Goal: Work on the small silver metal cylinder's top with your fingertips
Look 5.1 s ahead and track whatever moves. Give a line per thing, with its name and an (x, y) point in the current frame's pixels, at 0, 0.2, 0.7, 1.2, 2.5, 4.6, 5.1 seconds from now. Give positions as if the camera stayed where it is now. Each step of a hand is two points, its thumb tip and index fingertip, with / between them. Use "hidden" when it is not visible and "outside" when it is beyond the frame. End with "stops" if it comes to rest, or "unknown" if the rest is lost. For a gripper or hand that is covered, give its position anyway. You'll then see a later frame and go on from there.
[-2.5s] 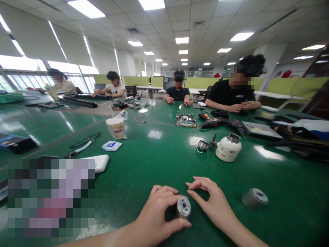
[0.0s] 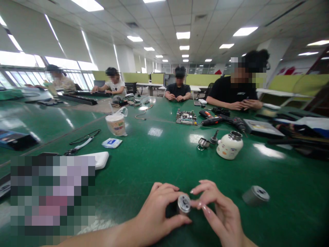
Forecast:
left hand: (193, 226)/(191, 204) (192, 226)/(190, 205) (193, 226)/(190, 204) (192, 225)/(185, 203) stops
right hand: (201, 203)/(198, 207) (202, 200)/(200, 201) (193, 183)/(195, 180) (192, 183)/(192, 181) (189, 194)/(195, 188) unknown

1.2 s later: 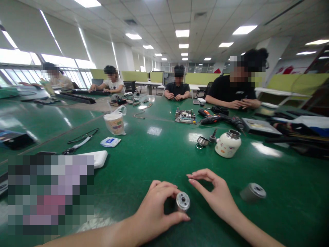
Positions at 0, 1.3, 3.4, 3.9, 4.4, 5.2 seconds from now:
left hand: (190, 222)/(183, 200) (190, 223)/(184, 199) (189, 223)/(183, 199) (189, 223)/(183, 200) (188, 222)/(183, 199) (186, 216)/(181, 201)
right hand: (190, 181)/(191, 179) (187, 192)/(194, 185) unknown

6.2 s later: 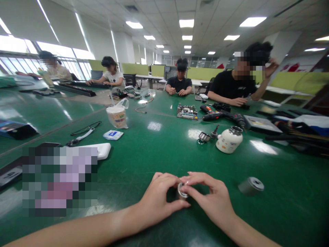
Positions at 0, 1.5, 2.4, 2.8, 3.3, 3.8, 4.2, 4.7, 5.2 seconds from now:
left hand: (189, 207)/(184, 189) (189, 205)/(185, 188) (190, 208)/(185, 189) (190, 209)/(186, 188) (190, 208)/(185, 189) (190, 208)/(185, 189) (190, 208)/(184, 188) (190, 207)/(185, 188) (188, 206)/(185, 176)
right hand: (182, 186)/(185, 187) (192, 192)/(184, 187) (191, 177)/(194, 179) (188, 184)/(196, 187) (189, 182)/(201, 188) (191, 177)/(202, 181) (192, 172)/(199, 179) (186, 186)/(197, 197) (185, 194)/(182, 179)

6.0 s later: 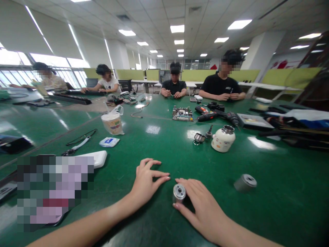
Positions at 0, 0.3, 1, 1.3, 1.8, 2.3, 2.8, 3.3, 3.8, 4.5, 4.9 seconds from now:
left hand: (168, 176)/(170, 174) (174, 180)/(179, 178) (182, 194)/(185, 189) (181, 190)/(184, 186) (186, 204)/(179, 186) (178, 191)/(182, 185) (169, 177)/(171, 167) (179, 190)/(184, 185) (179, 190)/(181, 181) (171, 174)/(171, 167) (170, 178)/(171, 168)

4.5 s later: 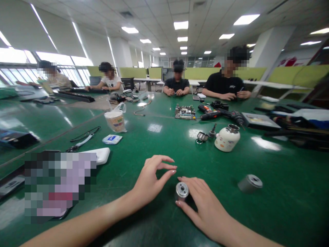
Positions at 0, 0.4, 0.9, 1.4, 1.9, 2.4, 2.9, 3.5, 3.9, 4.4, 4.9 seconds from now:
left hand: (173, 172)/(174, 165) (172, 176)/(173, 166) (184, 189)/(187, 182) (184, 194)/(180, 173) (176, 175)/(175, 169) (172, 171)/(170, 161) (181, 190)/(187, 180) (182, 191)/(187, 185) (172, 173)/(172, 164) (177, 176)/(176, 168) (185, 192)/(184, 185)

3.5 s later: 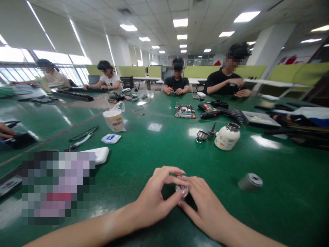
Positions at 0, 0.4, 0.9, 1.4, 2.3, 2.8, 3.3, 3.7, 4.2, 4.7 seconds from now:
left hand: (182, 190)/(187, 185) (172, 172)/(172, 163) (176, 175)/(176, 167) (185, 191)/(184, 184) (185, 204)/(188, 187) (186, 205)/(186, 187) stops
right hand: (180, 200)/(176, 186) (179, 200)/(177, 183) (179, 201)/(177, 185) (180, 201)/(177, 187) (182, 187)/(177, 185) (190, 175)/(187, 169) (188, 185)/(189, 190) (185, 187)/(186, 190) (185, 185)/(190, 184) (189, 175)/(191, 174)

